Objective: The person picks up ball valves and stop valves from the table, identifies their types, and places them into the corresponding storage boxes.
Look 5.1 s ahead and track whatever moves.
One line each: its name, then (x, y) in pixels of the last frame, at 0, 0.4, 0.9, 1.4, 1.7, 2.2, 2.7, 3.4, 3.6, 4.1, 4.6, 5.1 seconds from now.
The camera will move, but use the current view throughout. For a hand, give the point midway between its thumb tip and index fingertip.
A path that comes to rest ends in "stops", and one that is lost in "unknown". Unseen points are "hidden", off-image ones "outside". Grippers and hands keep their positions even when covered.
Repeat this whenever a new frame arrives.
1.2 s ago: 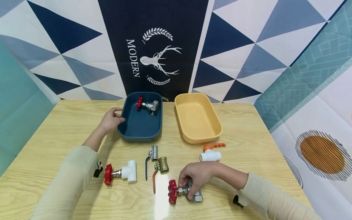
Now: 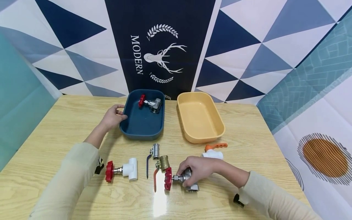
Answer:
silver stop valve with red handwheel: (182, 178) (181, 169) (180, 165) (178, 160) (177, 155) (174, 148) (168, 141) (163, 131) (161, 127) (158, 123) (154, 118) (152, 114)
right hand: (187, 182) (185, 174) (185, 170) (182, 163) (181, 158) (178, 152) (173, 144) (167, 132) (166, 129) (162, 125) (159, 119) (156, 115)

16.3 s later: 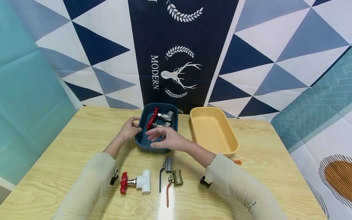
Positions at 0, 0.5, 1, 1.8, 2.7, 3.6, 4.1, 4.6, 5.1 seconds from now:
right hand: (155, 139) (154, 147) (150, 154) (147, 166) (143, 174) (141, 180) (139, 184) stops

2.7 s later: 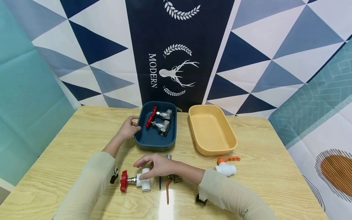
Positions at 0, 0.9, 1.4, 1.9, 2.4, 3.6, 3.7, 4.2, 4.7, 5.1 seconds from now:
white plastic stop valve with red handwheel: (137, 180) (137, 180) (137, 180) (137, 180) (137, 180) (141, 171) (141, 170) (143, 168) (146, 163) (148, 160)
right hand: (143, 172) (141, 178) (139, 182) (139, 183) (139, 183) (143, 175) (143, 174) (145, 171) (148, 167) (151, 164)

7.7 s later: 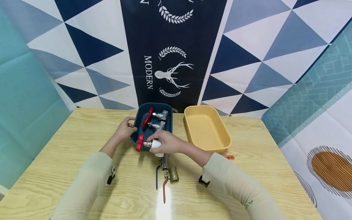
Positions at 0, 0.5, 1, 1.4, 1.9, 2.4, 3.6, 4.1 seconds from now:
white plastic stop valve with red handwheel: (152, 145) (153, 141) (154, 138) (155, 137) (155, 134) (154, 133) (149, 136) (149, 137)
right hand: (155, 147) (156, 143) (157, 140) (158, 139) (158, 136) (158, 135) (153, 138) (152, 139)

